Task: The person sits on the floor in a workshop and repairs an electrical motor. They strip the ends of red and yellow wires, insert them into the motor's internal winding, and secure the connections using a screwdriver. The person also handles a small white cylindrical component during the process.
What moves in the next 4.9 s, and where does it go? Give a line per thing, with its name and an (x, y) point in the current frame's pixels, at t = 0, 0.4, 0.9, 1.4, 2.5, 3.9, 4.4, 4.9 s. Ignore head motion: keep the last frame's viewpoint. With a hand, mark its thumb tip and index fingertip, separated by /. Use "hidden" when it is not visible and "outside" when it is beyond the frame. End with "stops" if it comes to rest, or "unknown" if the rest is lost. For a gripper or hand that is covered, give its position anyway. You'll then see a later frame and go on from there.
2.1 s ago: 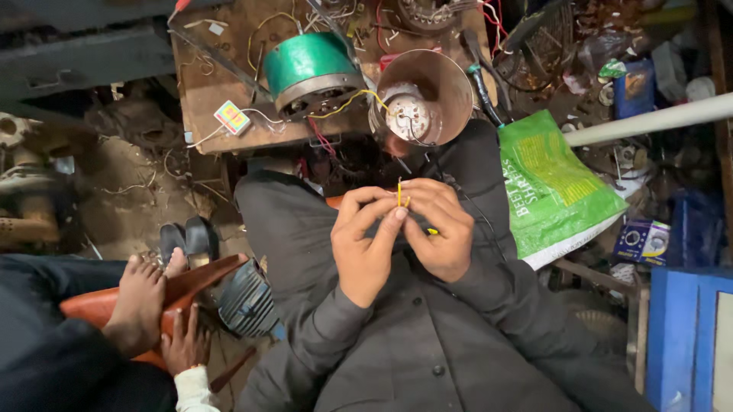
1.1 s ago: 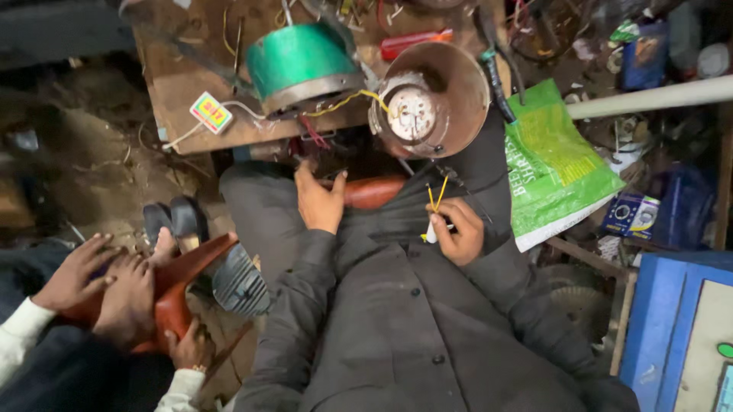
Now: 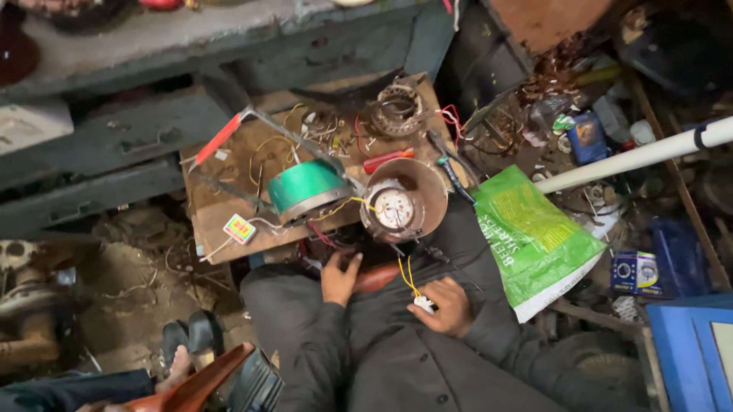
white capacitor with yellow leads: (424, 303) (421, 305) (422, 302) (423, 297) (422, 295) (410, 261) (390, 286) (389, 290)
red motor lead wire: (326, 240) (323, 240) (324, 241) (332, 242) (339, 239) (335, 240) (340, 234) (341, 235)
left hand: (359, 256)/(351, 250) (359, 256)/(348, 250) (365, 257)/(357, 256) (364, 258)/(361, 262) (366, 261)/(359, 255) stops
right hand: (411, 308)/(418, 298) (410, 310)/(416, 297) (408, 306)/(416, 297) (410, 301)/(419, 291) (407, 297)/(417, 286) (419, 270)/(420, 256) (399, 286)/(395, 277) (399, 293)/(393, 283)

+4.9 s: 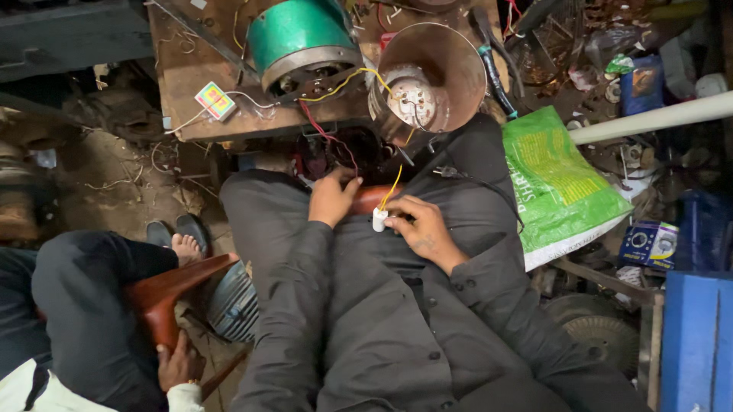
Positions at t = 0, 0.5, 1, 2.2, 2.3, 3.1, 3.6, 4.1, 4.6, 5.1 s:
white capacitor with yellow leads: (379, 219) (380, 220) (371, 228) (385, 222) (385, 206) outside stops
rusty metal motor cover: (428, 80) (428, 80) (428, 80) (428, 80) (428, 80) (428, 80) (377, 161) (367, 164) (410, 65) (390, 31)
red motor lead wire: (330, 137) (333, 139) (331, 138) (328, 140) (329, 141) (321, 144) (314, 133) (315, 135) (325, 145) (329, 149)
left hand: (359, 179)/(352, 174) (360, 179)/(352, 174) (358, 177)/(350, 172) (359, 180)/(351, 174) (358, 180)/(349, 174) (352, 179)/(344, 172) (359, 183)/(355, 165) (361, 186)/(356, 158) (365, 187)/(360, 169) (362, 186)/(352, 169)
right hand: (389, 222)/(384, 211) (386, 222)/(382, 210) (381, 231)/(368, 220) (400, 225)/(384, 221) (399, 211)/(384, 205) (439, 122)/(434, 105) (411, 160)/(400, 123) (409, 165)/(394, 140) (456, 28)/(453, 13) (431, 18)/outside

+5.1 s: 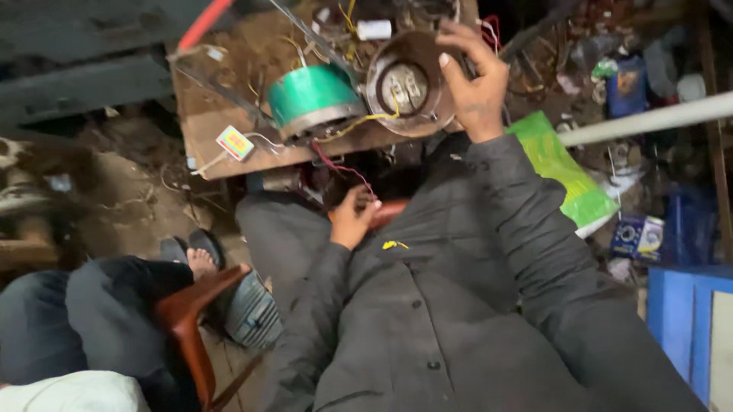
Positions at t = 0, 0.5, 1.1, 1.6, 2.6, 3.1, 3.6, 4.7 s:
rusty metal motor cover: (412, 82) (407, 139) stops
left hand: (378, 203)/(367, 186) (376, 202)/(366, 185) (379, 205)/(364, 185) (382, 203)/(364, 182) (359, 196)/(339, 189) (207, 43)/(176, 55) (74, 17)/(70, 26) (173, 42)/(159, 42)
right hand: (444, 59)/(442, 41) (485, 155)/(481, 145) (452, 206)/(441, 196) (432, 203)/(423, 191) (428, 192)/(432, 176) (449, 104)/(452, 74) (433, 60)/(435, 56) unknown

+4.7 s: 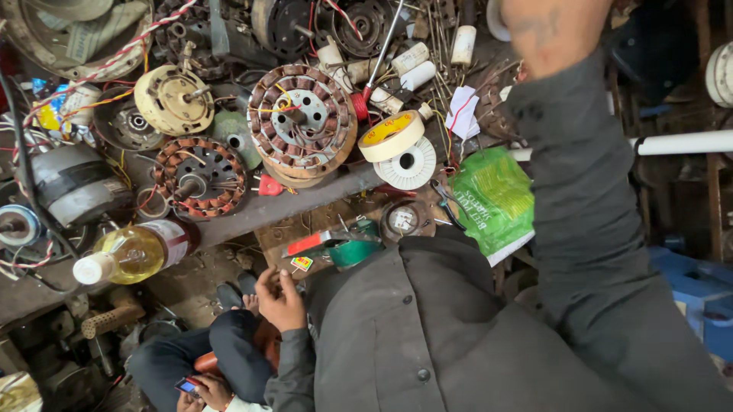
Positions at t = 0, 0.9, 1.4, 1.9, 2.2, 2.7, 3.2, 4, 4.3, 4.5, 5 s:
white capacitor with black leads: (418, 76) (418, 76) (421, 81) (494, 105) (466, 193) (488, 244) (441, 274) (321, 357) (321, 354) (322, 348) (356, 313)
left hand: (284, 272)/(273, 269) (299, 268)/(288, 262) (301, 270)/(290, 265) (322, 272)/(311, 262) (423, 230)/(415, 189) (419, 274)/(437, 251) (394, 336)/(379, 325) (272, 378)/(285, 365) (278, 366)/(295, 357) (288, 348)/(302, 339) (365, 328)/(364, 324)

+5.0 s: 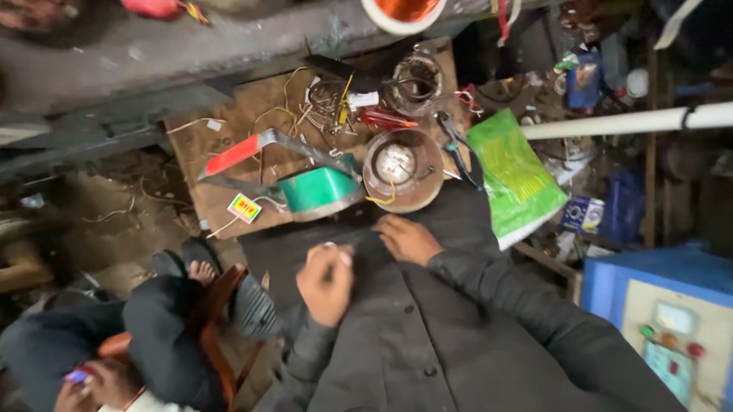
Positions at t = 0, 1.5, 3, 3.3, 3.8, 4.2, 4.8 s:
white capacitor with black leads: (331, 246) hidden (401, 303) hidden hidden hidden hidden
red motor lead wire: hidden (359, 261) (375, 256) (367, 250) stops
left hand: (342, 253)/(341, 248) (407, 279)/(411, 268) (407, 284)/(411, 274) (406, 274)/(407, 265) (403, 266)/(405, 260) stops
right hand: (380, 238)/(375, 225) (419, 285)/(425, 285) (416, 281)/(421, 285) (418, 267)/(419, 265) (415, 267)/(422, 264) (420, 269)/(422, 264) (414, 267)/(415, 260)

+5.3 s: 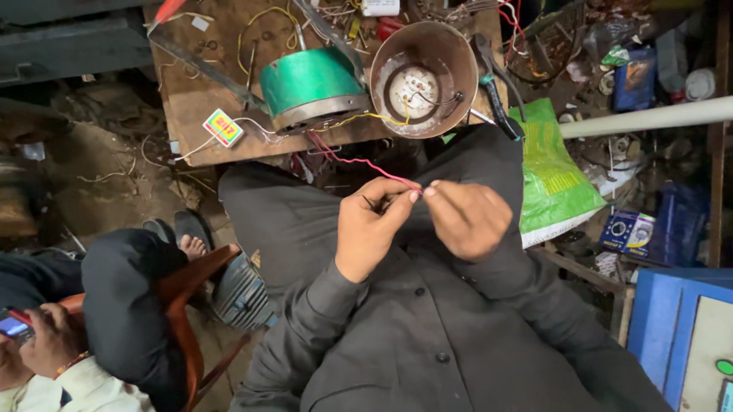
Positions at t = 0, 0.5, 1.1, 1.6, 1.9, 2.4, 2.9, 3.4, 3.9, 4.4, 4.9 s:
white capacitor with black leads: hidden (381, 220) (344, 246) (367, 224) (411, 228) hidden hidden hidden hidden (394, 215) (387, 205)
red motor lead wire: (366, 162) (361, 179) (349, 196) (329, 184) (332, 178) (341, 168) (340, 164) (343, 162) (343, 167) (340, 167) (338, 163)
red motor lead wire: hidden hidden (346, 159) (379, 168) (380, 167) (369, 163) (372, 155) (373, 157) (379, 161) stops
left hand: (412, 196)/(416, 190) (378, 227)/(371, 216) (365, 271)/(354, 284) (375, 250)/(376, 243) (411, 239)/(396, 231) (423, 202)/(418, 189) (422, 191)/(418, 186) (423, 189)/(419, 179) (426, 204)/(427, 187) (423, 206)/(422, 196) (420, 196)/(422, 189)
right hand: (436, 190)/(438, 183) (412, 185)/(412, 205) (366, 180)/(366, 175) (439, 198)/(433, 186) (434, 200)/(439, 197) (441, 202)/(444, 192) (446, 188)/(447, 181) (440, 185)/(445, 175) (444, 192)/(442, 185) (436, 186)/(446, 186) (430, 196)/(439, 189)

